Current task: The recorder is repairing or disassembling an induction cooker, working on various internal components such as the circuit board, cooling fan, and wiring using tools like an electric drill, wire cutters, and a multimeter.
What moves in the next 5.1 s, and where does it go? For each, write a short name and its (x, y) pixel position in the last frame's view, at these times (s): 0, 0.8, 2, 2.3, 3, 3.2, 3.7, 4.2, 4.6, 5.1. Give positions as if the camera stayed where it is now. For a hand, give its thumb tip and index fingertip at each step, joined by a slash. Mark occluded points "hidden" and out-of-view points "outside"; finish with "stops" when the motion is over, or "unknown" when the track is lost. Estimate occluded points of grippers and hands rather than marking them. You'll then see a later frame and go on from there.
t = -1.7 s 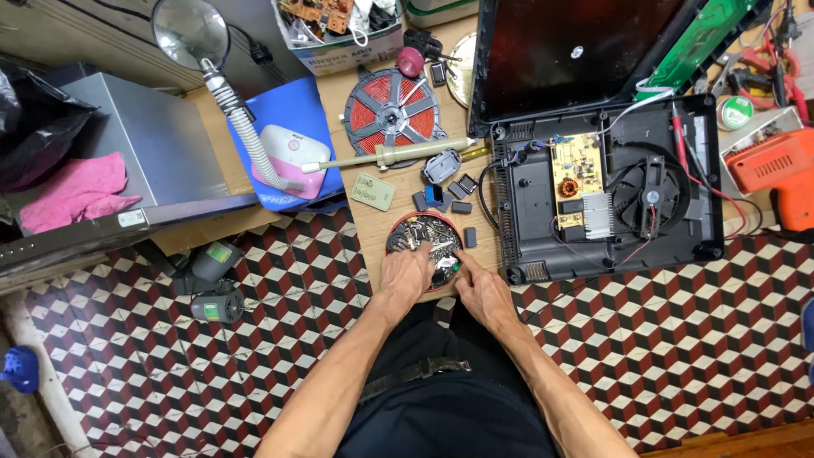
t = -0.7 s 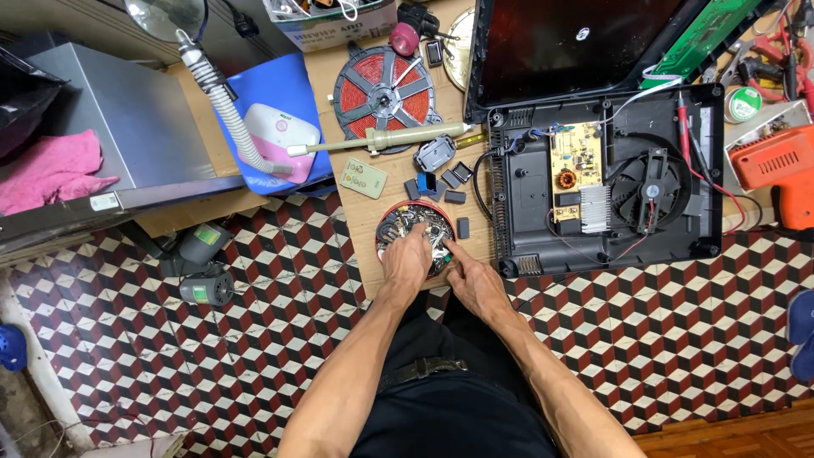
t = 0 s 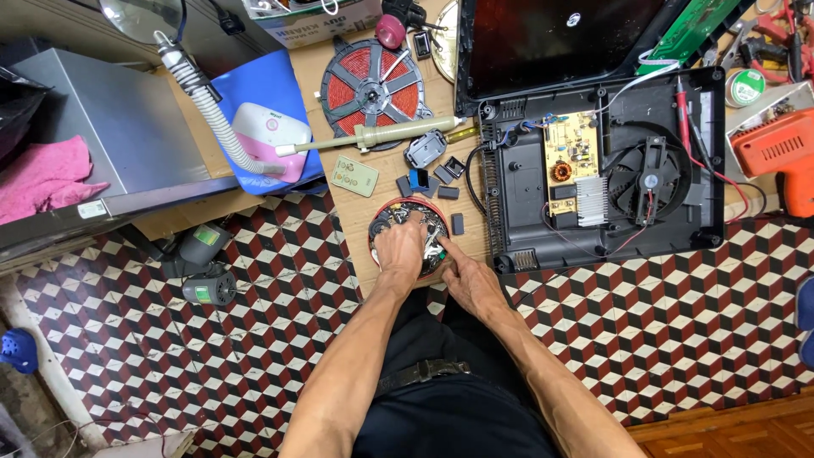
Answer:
left hand: (425, 225)/(417, 221) (418, 246)/(407, 224) (410, 242)/(414, 232) (429, 231)/(423, 216) (425, 224)/(420, 225) (422, 229)/(421, 231) (423, 248)/(418, 247) stops
right hand: (449, 272)/(444, 235) (451, 271)/(444, 240) (449, 273)/(446, 241) (449, 273)/(445, 241) (450, 274)/(446, 242) (449, 274)/(446, 242) (435, 245)/(436, 209) (440, 266)/(434, 239) (439, 253)/(439, 229) (435, 251)/(427, 224)

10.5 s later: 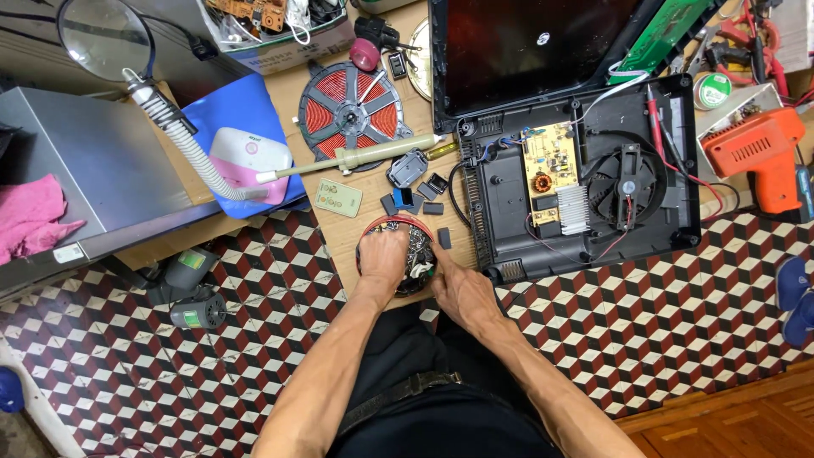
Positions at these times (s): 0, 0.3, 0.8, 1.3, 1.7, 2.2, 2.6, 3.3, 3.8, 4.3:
small metal screw: hidden hidden (394, 258) (387, 268) (394, 269) (420, 283) (420, 266) hidden hidden hidden
left hand: (393, 250)/(398, 238) (402, 244)/(397, 242) (388, 268)/(396, 256) (364, 274)/(393, 267) (381, 277)/(397, 266) (410, 288)/(420, 275) (414, 271)/(423, 255) (417, 279)/(419, 260) (429, 287)/(411, 234) (418, 254)/(397, 205)
right hand: (441, 279)/(438, 242) (445, 273)/(440, 243) (453, 280)/(444, 265) (451, 299)/(440, 285) (449, 295)/(438, 283) (423, 299)/(423, 276) (426, 286)/(425, 275) (407, 126)/(396, 103) (492, 298)/(493, 287) (479, 305)/(478, 292)

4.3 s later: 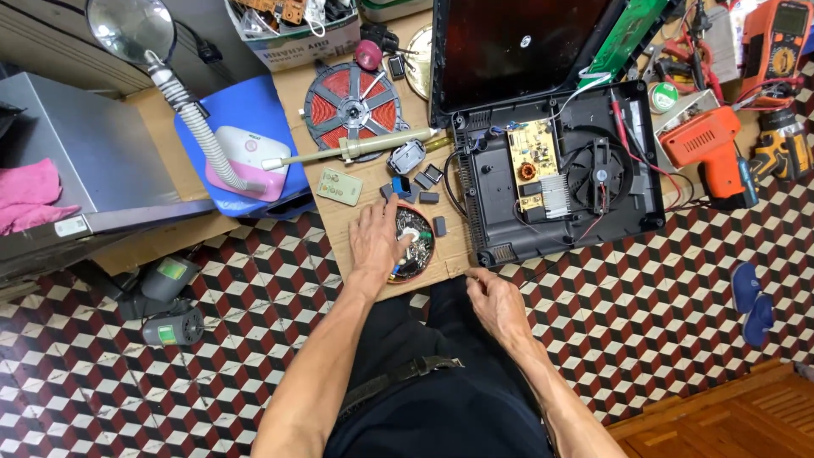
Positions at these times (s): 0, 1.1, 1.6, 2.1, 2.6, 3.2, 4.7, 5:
left hand: (411, 240)/(391, 192) (406, 229)/(402, 195) (417, 256)/(404, 245) (418, 266)/(415, 252) (410, 257)/(409, 247) (412, 262)/(409, 249) (415, 264)/(407, 246) (415, 265)/(417, 243)
right hand: (472, 280)/(470, 271) (470, 285)/(467, 277) (469, 285)/(465, 276) (469, 286)/(465, 276) (468, 284)/(465, 275) (466, 282)/(463, 273) (457, 282)/(453, 271) (457, 282)/(453, 271)

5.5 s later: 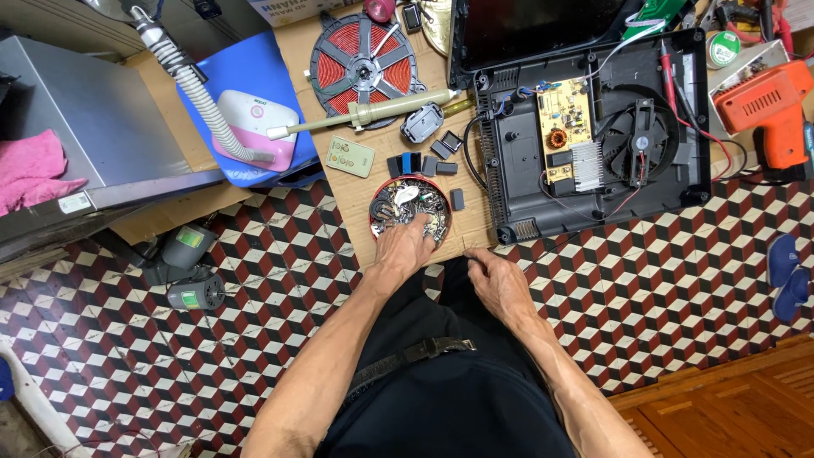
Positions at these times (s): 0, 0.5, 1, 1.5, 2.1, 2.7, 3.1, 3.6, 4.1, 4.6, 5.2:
small metal screw: hidden hidden hidden hidden (443, 222) (441, 225) (442, 227) (444, 227) (453, 218) (454, 228) (470, 227)
left hand: (428, 240)/(424, 218) (420, 230)/(421, 217) (424, 229)/(422, 232) (426, 228)/(421, 228) (434, 225)/(439, 232) (436, 231)/(448, 225) (429, 229)/(436, 231) (436, 226)/(441, 238) (402, 225)/(406, 223) (414, 228)/(419, 225) (422, 227)/(436, 223)
right hand: (473, 264)/(468, 251) (477, 266)/(473, 253) (480, 264)/(476, 252) (480, 262)/(476, 249) (461, 230)/(452, 220) (453, 222)/(446, 222) (453, 222)/(436, 221) (456, 223)/(438, 218) (465, 216)/(454, 217) (477, 225)/(455, 221) (481, 230)/(473, 223)

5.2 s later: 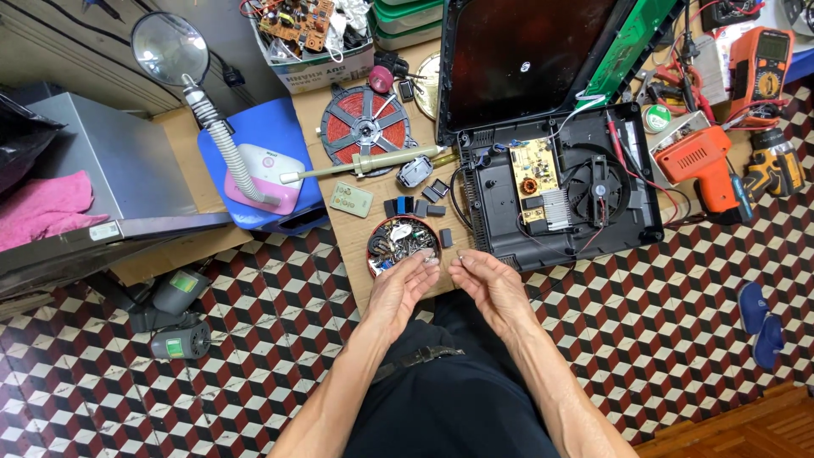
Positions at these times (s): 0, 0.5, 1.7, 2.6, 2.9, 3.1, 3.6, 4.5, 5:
yellow and black cordless drill: (771, 167) (771, 167) (771, 167) (771, 167) (771, 167) (771, 167) (771, 167) outside outside
small metal screw: (459, 257) (465, 254) (452, 252) (455, 253) (460, 251) (464, 247) (426, 248) hidden hidden
left hand: (418, 255)/(429, 254) (417, 253)/(431, 252) (434, 254)/(435, 234) (442, 256)/(441, 231) (447, 253)/(448, 230) (450, 250)/(454, 228) (401, 251)/(414, 240) (506, 279)/(504, 273) (545, 237)/(530, 229)
right hand: (469, 259)/(462, 254) (477, 255)/(468, 251) (467, 256)/(461, 247) (473, 256)/(467, 244) (478, 255)/(473, 241) (484, 253)/(479, 239) (427, 264)/(424, 256) (756, 215)/(761, 217) (734, 189)/(736, 192)

